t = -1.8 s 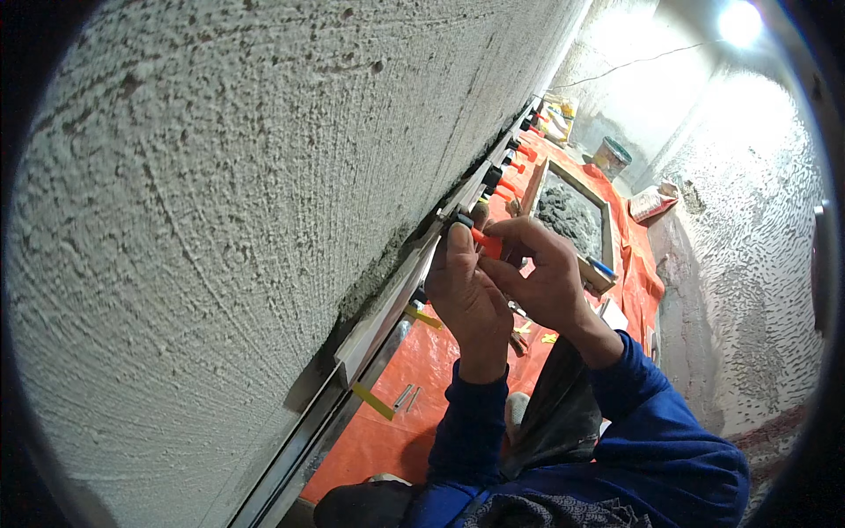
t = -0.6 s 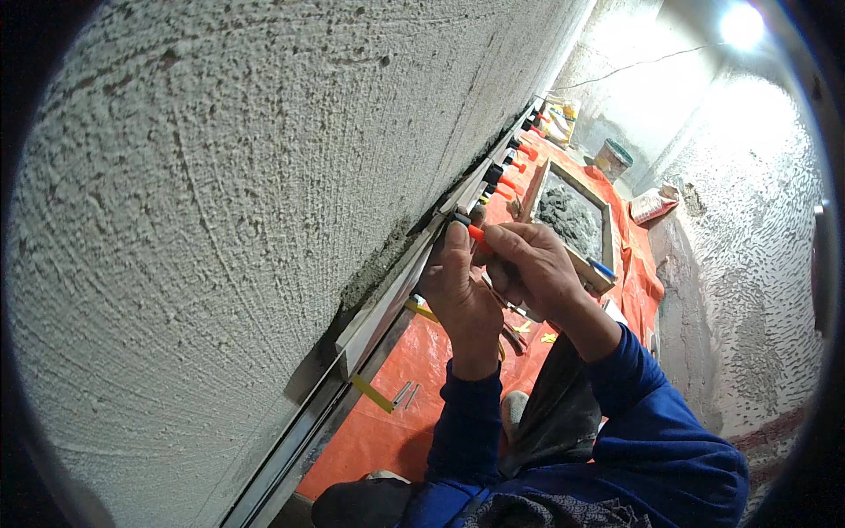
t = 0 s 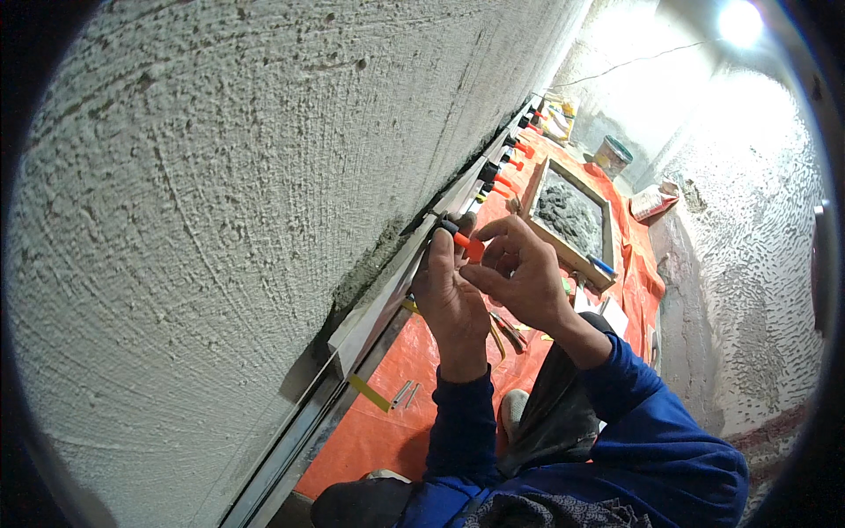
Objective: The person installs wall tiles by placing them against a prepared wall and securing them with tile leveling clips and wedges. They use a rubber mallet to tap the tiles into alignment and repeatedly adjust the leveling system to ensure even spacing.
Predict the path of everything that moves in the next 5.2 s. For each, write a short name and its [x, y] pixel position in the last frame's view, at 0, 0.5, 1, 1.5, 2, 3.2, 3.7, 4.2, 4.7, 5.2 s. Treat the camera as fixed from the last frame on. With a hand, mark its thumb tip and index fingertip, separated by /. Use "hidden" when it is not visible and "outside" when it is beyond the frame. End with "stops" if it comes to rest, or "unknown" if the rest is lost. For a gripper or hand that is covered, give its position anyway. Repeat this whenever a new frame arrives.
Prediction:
left hand: [432, 242]/[446, 222] [424, 248]/[444, 229] [422, 249]/[445, 231] [413, 245]/[444, 227] [420, 247]/[442, 229] [416, 245]/[443, 231] [414, 245]/[444, 231] [413, 247]/[444, 231] [412, 248]/[436, 229] [417, 278]/[418, 265]
right hand: [469, 264]/[478, 239] [470, 253]/[466, 263] [475, 243]/[466, 270] [467, 254]/[464, 257] [464, 259]/[470, 263] [472, 266]/[480, 258] [473, 266]/[476, 258] [480, 275]/[479, 265] [462, 278]/[467, 250] [484, 216]/[484, 216]

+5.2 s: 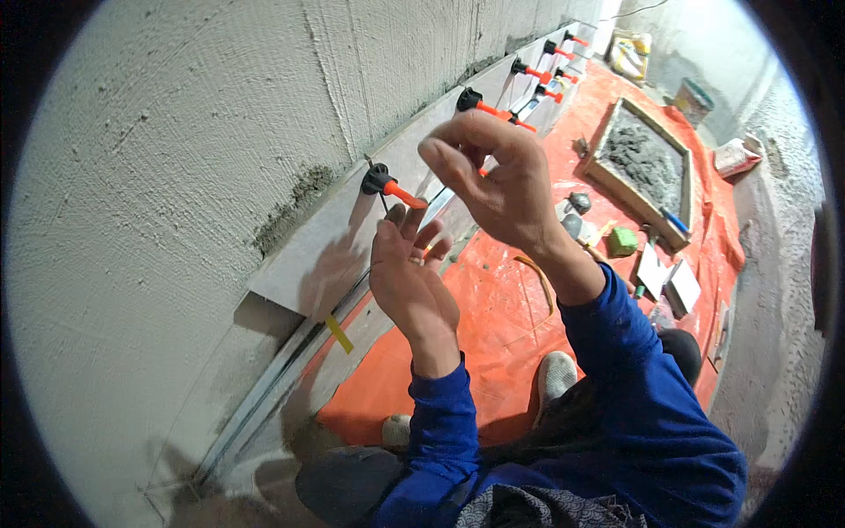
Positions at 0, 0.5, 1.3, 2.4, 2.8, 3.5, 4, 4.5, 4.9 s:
light grey wall tile: [321, 251] [321, 251] [313, 256] [312, 256] [312, 251] [315, 248] [307, 247] [288, 283] [289, 285]
left hand: [377, 223]/[398, 209] [263, 301]/[259, 317] [256, 305]/[260, 327] [255, 302]/[256, 314] [248, 296]/[249, 305] [281, 305]/[264, 297] [283, 299]/[276, 294] [289, 297]/[280, 287] [290, 297]/[281, 290]
right hand: [422, 153]/[435, 152] [432, 171]/[426, 158] [399, 141]/[390, 124] [448, 158]/[455, 154] [463, 166]/[464, 178] [439, 190]/[444, 198] [341, 272]/[326, 254] [274, 265]/[265, 254] [268, 267]/[263, 256]

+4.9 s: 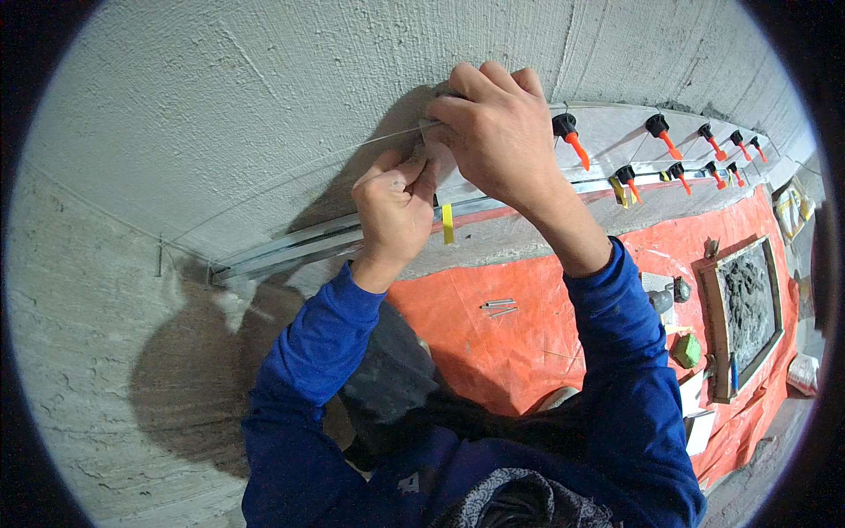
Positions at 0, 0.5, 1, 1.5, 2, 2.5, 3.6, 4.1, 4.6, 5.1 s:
light grey wall tile: [441, 156] [483, 149] [473, 151] [472, 152] [468, 152] [467, 151] [462, 153] [459, 150] stops
left hand: [432, 168]/[429, 157] [424, 166]/[421, 156] [423, 167]/[422, 160] [424, 171]/[423, 171] [419, 171]/[419, 166] [419, 172]/[420, 163] [479, 241]/[469, 233] [476, 211]/[471, 209] [471, 195]/[479, 199] [481, 192]/[473, 204]
right hand: [439, 129]/[441, 117] [453, 244]/[468, 252] [490, 199]/[467, 228] [496, 190]/[492, 204] [490, 189]/[488, 202] [488, 188]/[490, 200] [492, 187]/[496, 200] [492, 187]/[489, 197] [498, 189]/[487, 204] [549, 222]/[544, 219]

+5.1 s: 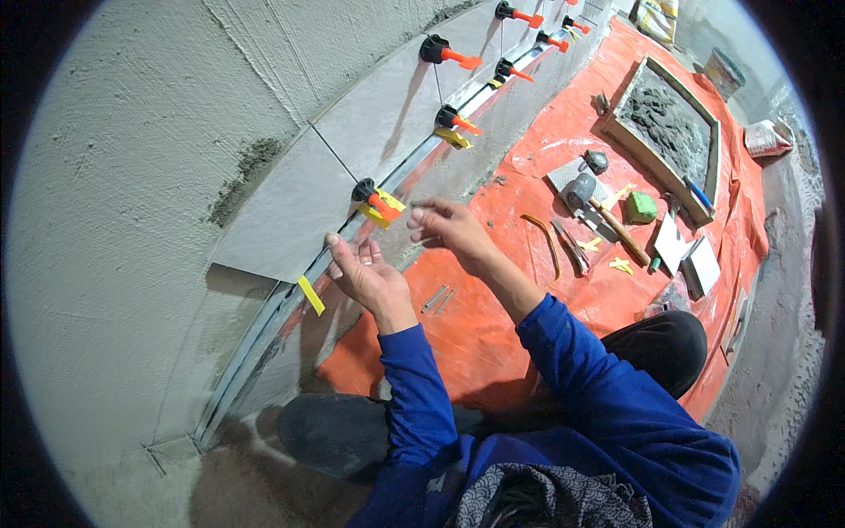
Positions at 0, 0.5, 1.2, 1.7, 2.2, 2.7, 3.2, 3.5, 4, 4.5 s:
light grey wall tile: [287, 210] [298, 211] [306, 215] [309, 217] [308, 220] [312, 218] [323, 216] [321, 218] [310, 235] [310, 240]
left hand: [330, 236]/[339, 244] [336, 235]/[347, 248] [348, 224]/[356, 243] [352, 225]/[349, 237] [350, 228]/[346, 238] [349, 228]/[359, 244] [353, 225]/[363, 243] [357, 226]/[351, 234] [347, 232]/[359, 233] [346, 235]/[358, 234]
right hand: [410, 213]/[411, 208] [398, 171]/[420, 170] [396, 174]/[431, 171] [398, 176]/[414, 172] [401, 187]/[423, 169] [398, 175]/[424, 168] [435, 204]/[436, 152] [433, 221]/[428, 152] [436, 216]/[414, 160] [431, 216]/[412, 161]

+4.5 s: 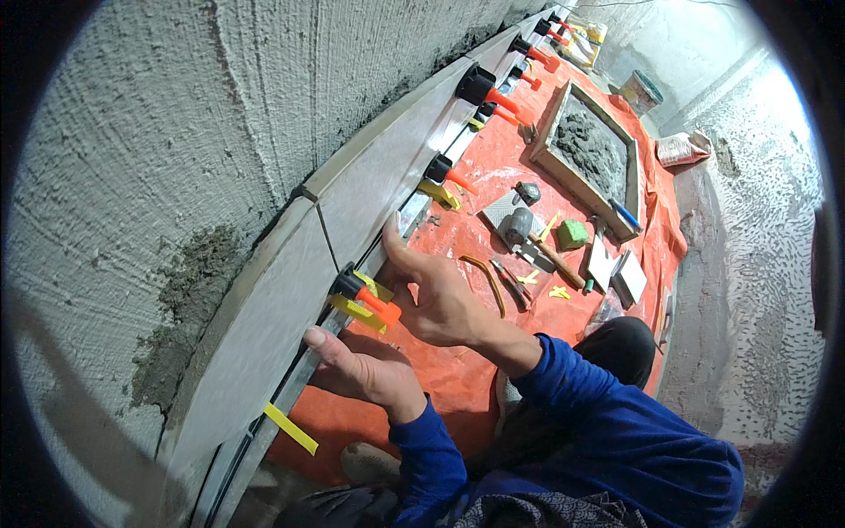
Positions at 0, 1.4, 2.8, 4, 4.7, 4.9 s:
light grey wall tile: [253, 337] [242, 304] [320, 267] [312, 254] [302, 265] [302, 269]
left hand: [309, 331]/[310, 316] [303, 315]/[302, 323] [316, 322]/[311, 310] [309, 314]/[288, 326] [309, 323]/[285, 319] [302, 328]/[285, 320]
right hand: [405, 289]/[381, 221] [376, 233]/[378, 228] [411, 187]/[439, 205] [392, 240]/[426, 234] [349, 281]/[367, 279] [353, 278]/[362, 281]

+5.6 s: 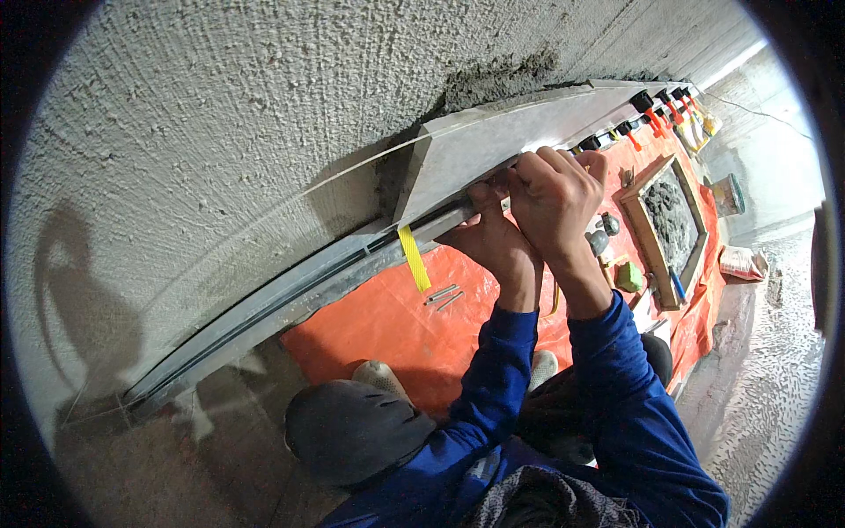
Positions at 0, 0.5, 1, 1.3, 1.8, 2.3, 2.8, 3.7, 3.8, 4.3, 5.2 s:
light grey wall tile: [475, 148] [470, 150] [463, 167] [455, 164] [431, 156] [413, 157] [429, 149] [406, 160] [405, 159] [408, 156] [451, 153]
left hand: [487, 179]/[445, 189] [477, 179]/[438, 186] [475, 180]/[431, 191] [469, 180]/[451, 183] [458, 179]/[433, 195] [458, 180]/[429, 189] [459, 180]/[422, 190] [458, 178]/[423, 191] [456, 179]/[422, 191] [461, 176]/[423, 186] [475, 183]/[434, 198]
right hand: [507, 172]/[529, 186] [504, 172]/[528, 187] [503, 173]/[533, 193] [498, 184]/[522, 191] [564, 168]/[584, 181] [538, 151]/[563, 164] [546, 120]/[580, 156] [495, 140]/[529, 157] [494, 135]/[529, 153] [497, 114]/[523, 135] [520, 114]/[520, 112]

